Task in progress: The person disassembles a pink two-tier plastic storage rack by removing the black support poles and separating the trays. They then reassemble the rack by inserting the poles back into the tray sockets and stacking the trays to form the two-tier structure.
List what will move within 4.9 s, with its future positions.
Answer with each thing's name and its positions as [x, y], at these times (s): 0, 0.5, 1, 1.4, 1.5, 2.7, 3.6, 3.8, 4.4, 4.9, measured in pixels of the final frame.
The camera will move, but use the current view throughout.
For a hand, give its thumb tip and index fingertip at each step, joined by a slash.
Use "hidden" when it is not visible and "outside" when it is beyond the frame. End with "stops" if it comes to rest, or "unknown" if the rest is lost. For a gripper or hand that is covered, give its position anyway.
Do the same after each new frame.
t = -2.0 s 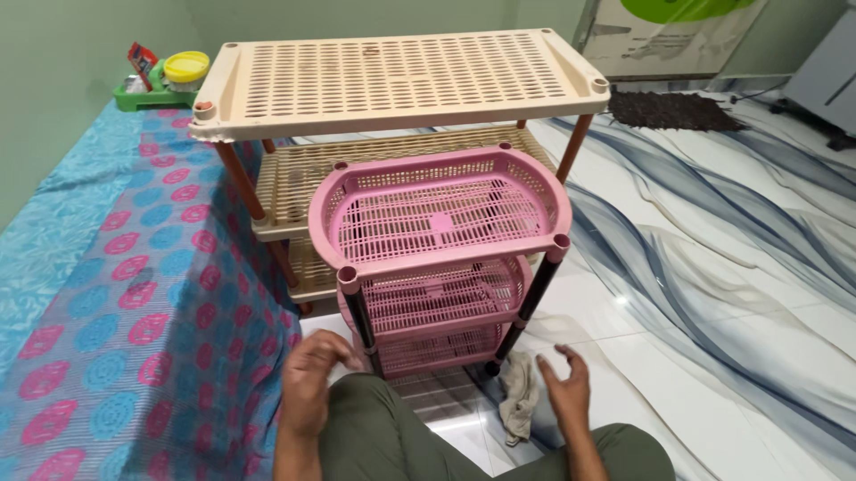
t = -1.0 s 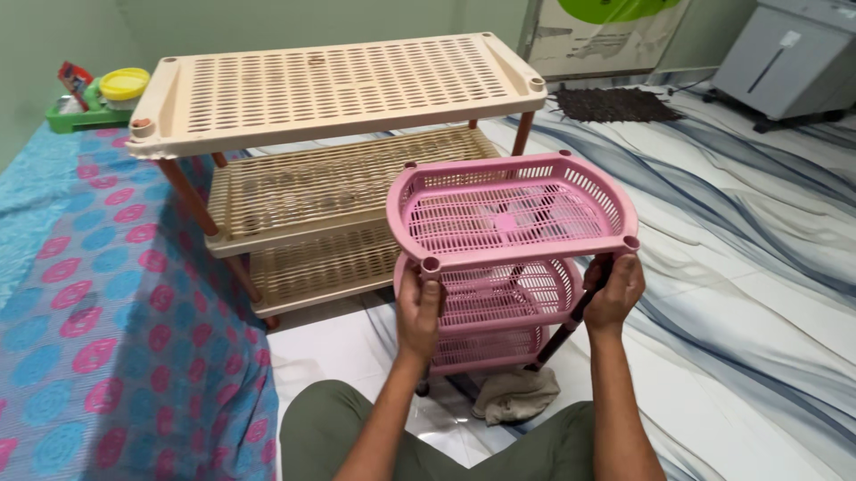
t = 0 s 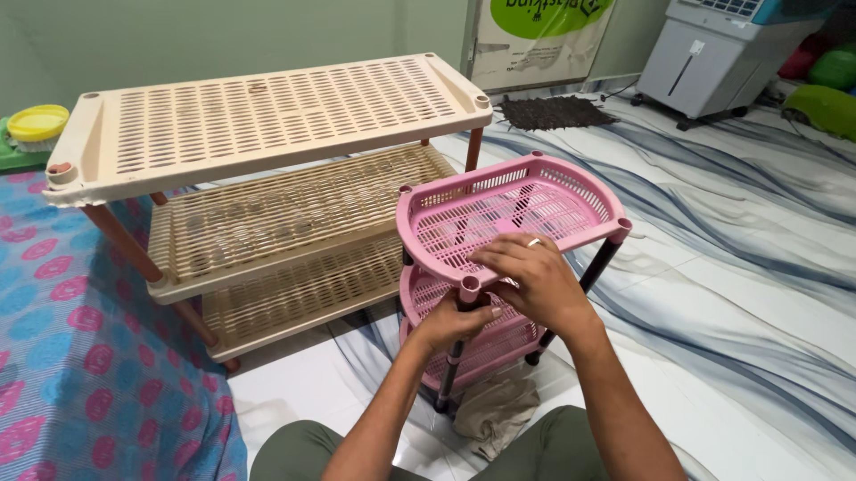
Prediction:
pink plastic basket tray: [508, 216] [508, 218] [510, 222] [515, 223] [501, 221] [469, 232] [486, 223] [491, 226] [479, 230] [496, 234]
black support pole: [463, 318] [475, 315] [468, 315] [467, 322] [443, 316] [401, 322] [401, 322] [401, 322] [410, 327] [418, 330]
left hand: [499, 313]/[494, 312] [500, 306]/[497, 300] [497, 313]/[493, 304] [469, 344]/[459, 322] [451, 338]/[441, 315] [570, 336]/[564, 324] [539, 261]/[528, 259] [542, 266]/[530, 268] [487, 322]/[467, 292] [444, 317]/[443, 304]
right hand: [494, 290]/[474, 252] [499, 289]/[478, 260] [529, 291]/[538, 266] [576, 304]/[596, 285] [565, 308]/[576, 288] [545, 315]/[527, 291] [556, 274]/[554, 277] [549, 296]/[542, 284] [553, 295]/[573, 284] [477, 299]/[470, 245]

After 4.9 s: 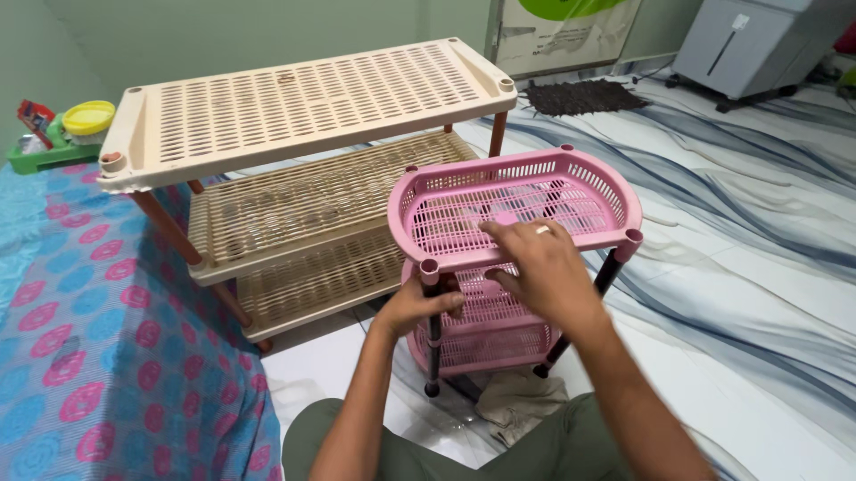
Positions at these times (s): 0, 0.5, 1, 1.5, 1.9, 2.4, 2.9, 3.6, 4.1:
pink plastic basket tray: [511, 211] [511, 202] [530, 216] [562, 226] [593, 257] [643, 267] [684, 230] [693, 227] [700, 227]
pink tiered rack with black legs: [484, 318] [473, 306] [448, 308] [444, 313] [463, 327] [496, 321] [577, 303] [620, 320] [625, 317]
black support pole: [433, 307] [438, 302] [446, 303] [471, 310] [491, 344] [528, 340] [571, 295] [584, 297] [586, 288]
left hand: [459, 295]/[458, 282] [471, 288]/[468, 291] [481, 295]/[475, 294] [500, 298]/[501, 295] [525, 344]/[524, 337] [561, 341]/[561, 336] [602, 294]/[592, 299] [614, 297]/[600, 305] [614, 285]/[607, 290]
right hand: [491, 276]/[484, 222] [499, 268]/[489, 245] [511, 278]/[502, 253] [542, 290]/[532, 268] [568, 322]/[560, 298] [605, 330]/[603, 306] [644, 292]/[639, 260] [658, 291]/[649, 257] [658, 286]/[654, 255]

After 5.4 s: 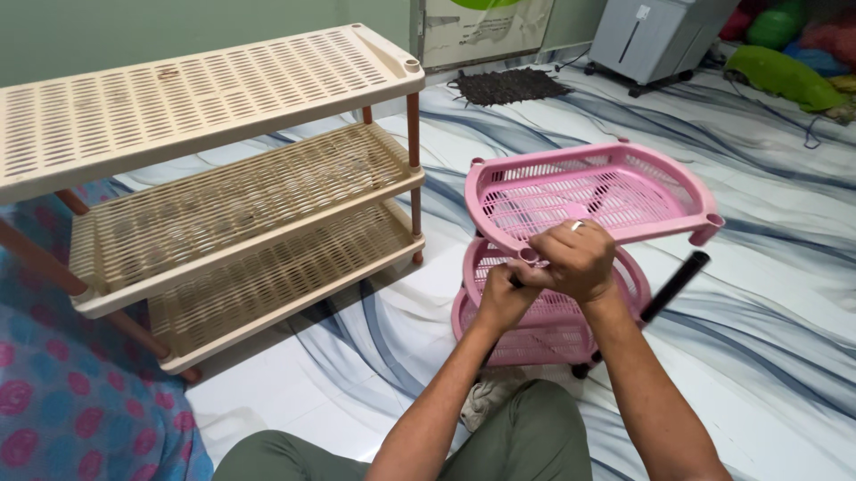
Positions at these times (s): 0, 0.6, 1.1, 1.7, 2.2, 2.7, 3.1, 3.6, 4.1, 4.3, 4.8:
pink plastic basket tray: [588, 200] [643, 173] [636, 181] [545, 171] [398, 281] [360, 391] [356, 366] [356, 346] [356, 345] stops
black support pole: hidden [584, 209] [610, 195] [585, 114] [419, 155] [363, 288] [407, 307] [432, 394] [427, 382] [428, 392] [423, 381]
left hand: [541, 282]/[540, 285] [547, 270]/[532, 288] [506, 266]/[514, 241] [401, 235]/[420, 222] [322, 337]/[298, 325] [332, 363]/[322, 325] [344, 354]/[337, 304] [382, 373]/[380, 345] [375, 368]/[373, 343] [361, 365]/[361, 339] [360, 362]/[357, 338]
right hand: [510, 258]/[537, 244] [643, 220]/[652, 212] [565, 251]/[599, 239] [545, 303]/[593, 271] [416, 335]/[428, 333] [382, 450]/[390, 397] [430, 348]/[434, 324] [419, 407]/[410, 420] [415, 391]/[428, 377] [425, 397]/[412, 410] [415, 402]/[427, 398]

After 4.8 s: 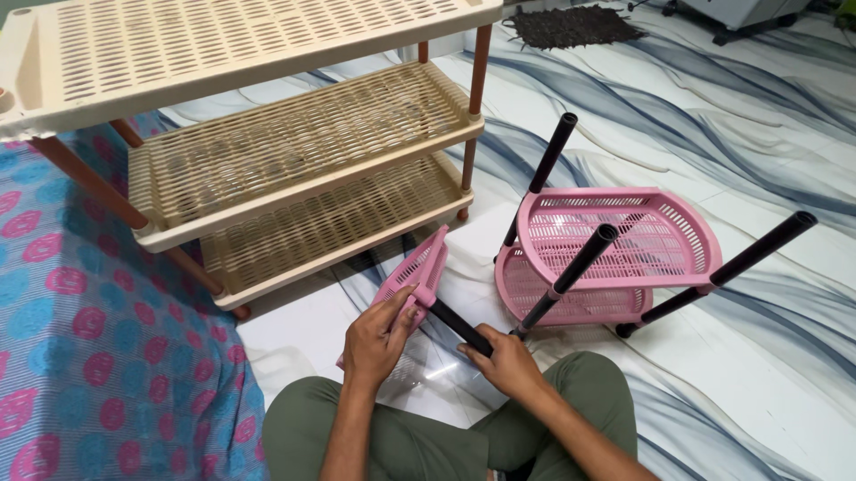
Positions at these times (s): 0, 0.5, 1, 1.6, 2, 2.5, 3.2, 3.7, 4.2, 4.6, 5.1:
black support pole: [468, 333] [474, 334] [473, 318] [471, 320] [467, 311] [466, 341] [468, 334] [467, 322] stops
left hand: [415, 311]/[412, 286] [415, 313]/[415, 290] [409, 306]/[405, 285] [404, 306]/[399, 284] [396, 302]/[390, 281] [405, 309]/[403, 292] [402, 306]/[398, 285] stops
right hand: [460, 352]/[471, 349] [439, 346]/[439, 350] [468, 334]/[458, 338] [493, 305]/[473, 330] [509, 315]/[505, 335] [468, 363]/[462, 373] [486, 330]/[475, 361] [494, 321]/[485, 324] [499, 316]/[483, 322] [500, 313]/[480, 322] [505, 318]/[485, 320]

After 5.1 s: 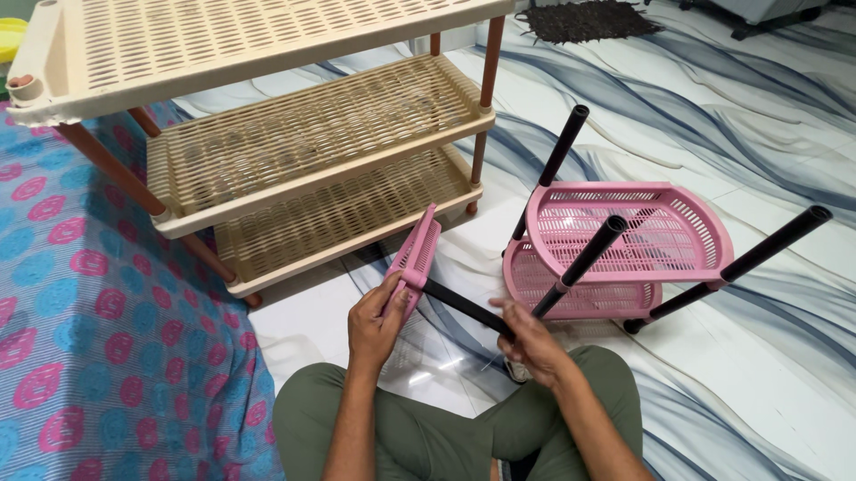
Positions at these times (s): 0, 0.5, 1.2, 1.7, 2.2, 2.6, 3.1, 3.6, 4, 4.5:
pink plastic basket tray: [412, 263] [411, 265] [422, 293] [428, 300] [433, 308] [433, 301] stops
black support pole: [472, 310] [513, 291] [515, 317] [504, 327] [488, 326] [455, 317] [402, 315] [375, 316] [400, 316] [400, 316]
left hand: [405, 293]/[399, 273] [400, 291]/[394, 269] [441, 371]/[422, 341] [433, 343]/[436, 339] [430, 366]/[431, 357] [458, 326]/[459, 321] [337, 304]/[331, 306] [404, 303]/[380, 312] [506, 296]/[482, 283] [561, 304]/[538, 252]
right hand: [512, 307]/[492, 309] [536, 314]/[525, 320] [512, 340]/[507, 334] [500, 357]/[499, 344] [491, 354]/[497, 343] [453, 345]/[455, 329] [415, 340]/[423, 320] [523, 371]/[524, 352] [590, 321]/[598, 313] [606, 309]/[627, 293]

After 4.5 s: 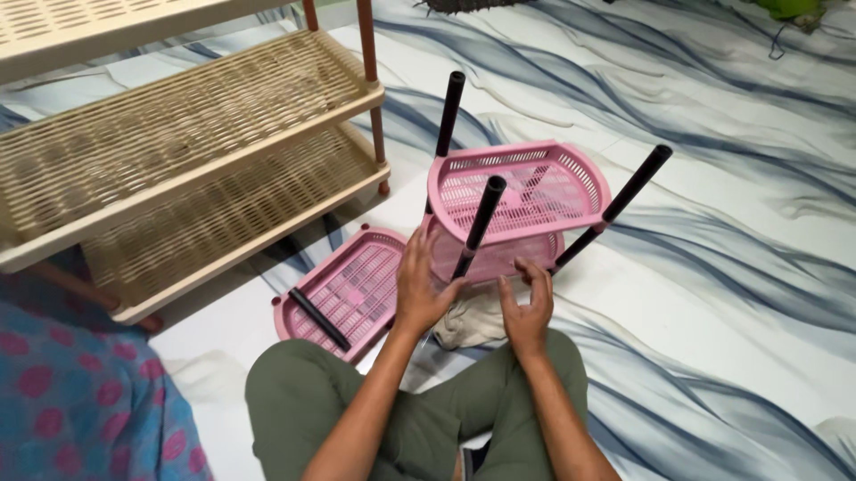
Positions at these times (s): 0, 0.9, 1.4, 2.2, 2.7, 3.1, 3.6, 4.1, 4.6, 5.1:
pink tiered rack with black legs: [512, 210] [503, 207] [507, 215] [507, 215] [507, 215] [507, 215] [511, 214] [515, 224] [542, 231] [538, 238]
black support pole: [484, 214] [566, 177] [413, 271] [343, 298] [310, 311] [307, 320] stops
black support pole: [449, 115] [449, 115] [449, 115] [449, 115] [449, 115] [449, 115] [447, 120] [454, 171] [490, 195] [519, 156]
left hand: [461, 281]/[431, 234] [501, 255]/[484, 235] [394, 248]/[409, 234] [204, 268]/[197, 266] [170, 290]/[160, 288] [224, 258]/[225, 253] [404, 274]/[386, 242] [464, 254]/[427, 217] [497, 239]/[477, 227] [499, 238]/[476, 221]
right hand: [500, 278]/[517, 259] [599, 162]/[557, 160] [414, 263]/[408, 266] [364, 326]/[366, 313] [323, 331]/[322, 308] [332, 304]/[332, 288] [426, 114]/[452, 94] [436, 158]/[438, 158] [475, 164]/[472, 176] [484, 137]/[487, 137]

